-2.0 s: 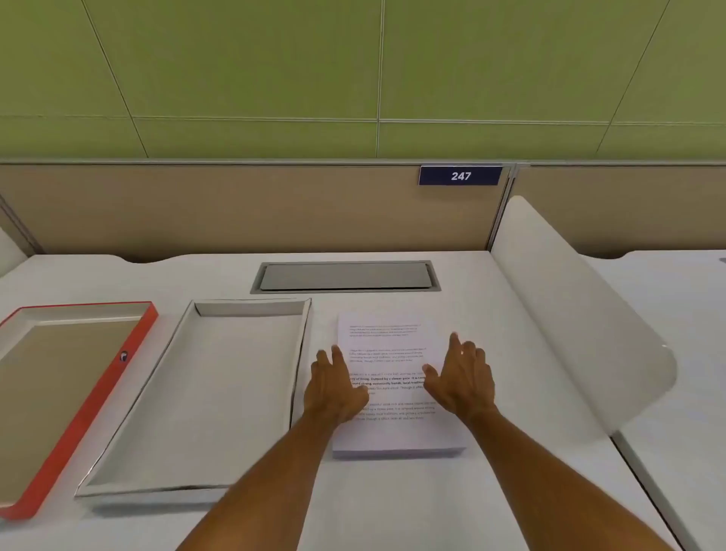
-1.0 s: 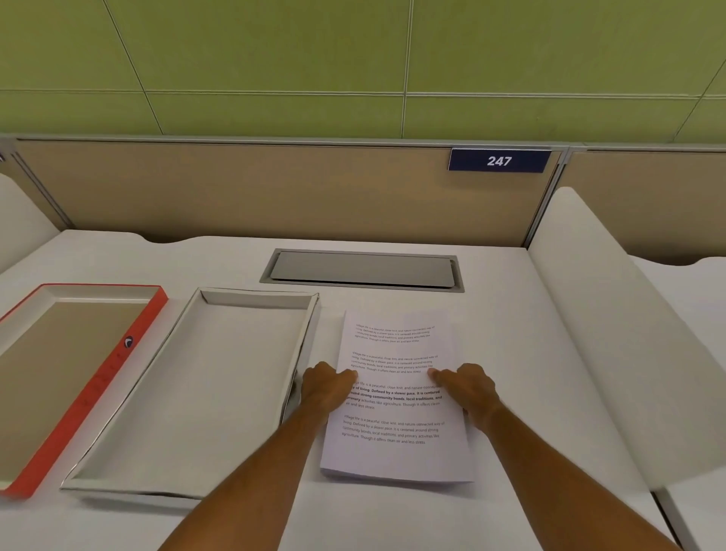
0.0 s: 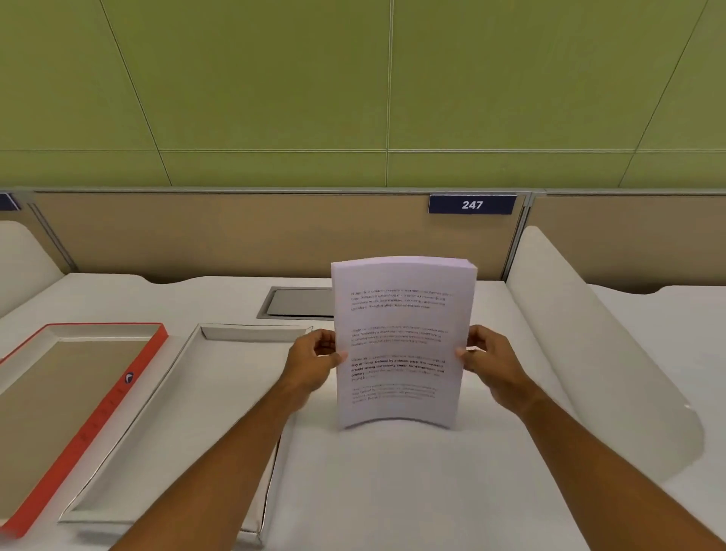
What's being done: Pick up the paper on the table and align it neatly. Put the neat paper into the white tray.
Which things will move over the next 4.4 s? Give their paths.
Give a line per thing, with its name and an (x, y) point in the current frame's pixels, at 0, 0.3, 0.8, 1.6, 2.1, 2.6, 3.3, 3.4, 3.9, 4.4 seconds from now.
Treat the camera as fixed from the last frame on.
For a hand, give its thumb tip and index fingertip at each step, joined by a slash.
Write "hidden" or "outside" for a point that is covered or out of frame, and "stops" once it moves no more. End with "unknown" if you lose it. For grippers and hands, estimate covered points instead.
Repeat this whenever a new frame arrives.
stack of printed white paper: (402, 347) (403, 353) (403, 354) (402, 352) (403, 353) (402, 356) (312, 357) (282, 365) (216, 401) (214, 415)
left hand: (344, 352)/(341, 344) (344, 357)/(340, 347) (345, 264)/(344, 291) (344, 335)/(342, 322) (345, 353)/(340, 340) (342, 354)/(336, 345) (241, 349)/(240, 345) (216, 355)/(216, 352) (169, 380)/(164, 380) (184, 389)/(170, 383)
right hand: (458, 350)/(452, 342) (459, 356)/(455, 345) (465, 267)/(455, 301) (454, 345)/(452, 325) (455, 364)/(454, 351) (456, 362)/(452, 353) (369, 343)/(361, 344) (341, 348)/(336, 356) (270, 385)/(272, 385) (262, 388)/(260, 391)

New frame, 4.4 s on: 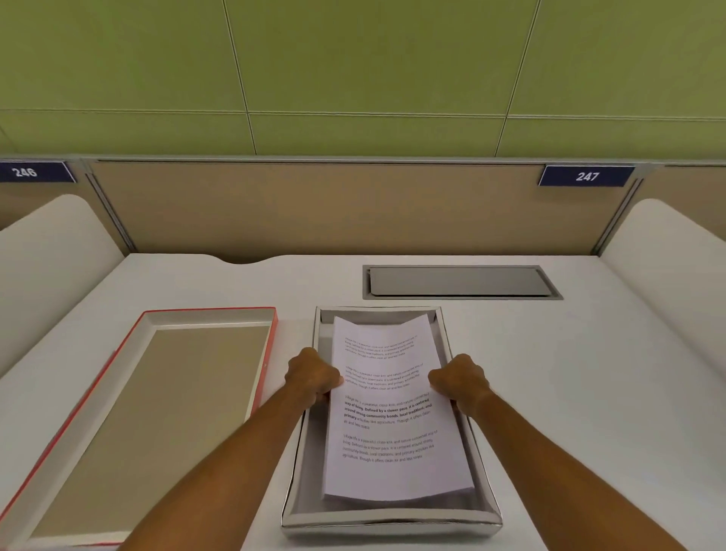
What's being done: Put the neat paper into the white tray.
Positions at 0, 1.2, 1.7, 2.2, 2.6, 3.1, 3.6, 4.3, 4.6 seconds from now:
left hand: (343, 377)/(327, 371) (325, 348)/(325, 402) (330, 342)/(325, 392) (334, 318)/(336, 352) (347, 329)/(332, 350) (375, 497)/(347, 385) (376, 493)/(345, 385) (335, 339)/(350, 358) (326, 336)/(343, 365)
right hand: (433, 374)/(438, 377) (434, 366)/(430, 389) (427, 354)/(423, 378) (423, 328)/(421, 353) (416, 309)/(429, 321) (384, 301)/(394, 328) (382, 300)/(394, 335) (426, 338)/(419, 359) (432, 337)/(423, 361)

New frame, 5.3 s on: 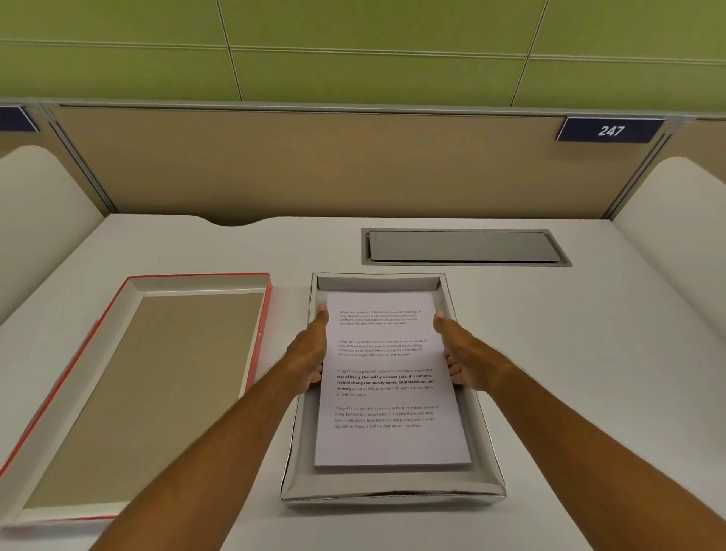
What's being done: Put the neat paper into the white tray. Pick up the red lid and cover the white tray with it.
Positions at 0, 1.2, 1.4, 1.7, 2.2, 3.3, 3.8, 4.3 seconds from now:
stack of printed white paper: (386, 370) (383, 389) (383, 389) (383, 389) (383, 389) (383, 389) (383, 389) hidden
red box lid: (155, 386) (155, 386) (155, 386) (155, 386) (155, 386) (230, 309) (306, 287) (389, 347)
left hand: (323, 307)/(338, 342) (354, 326)/(338, 346) (360, 350)/(326, 316) (339, 376)/(295, 319) (278, 404)/(245, 367) (94, 228)/(108, 228) (165, 294)/(196, 282) (297, 360)/(296, 369)
right hand: (437, 315)/(430, 339) (409, 332)/(421, 351) (390, 350)/(418, 324) (357, 378)/(390, 315) (317, 400)/(356, 327) (304, 327)/(307, 333) (392, 320)/(374, 328) (476, 358)/(463, 364)

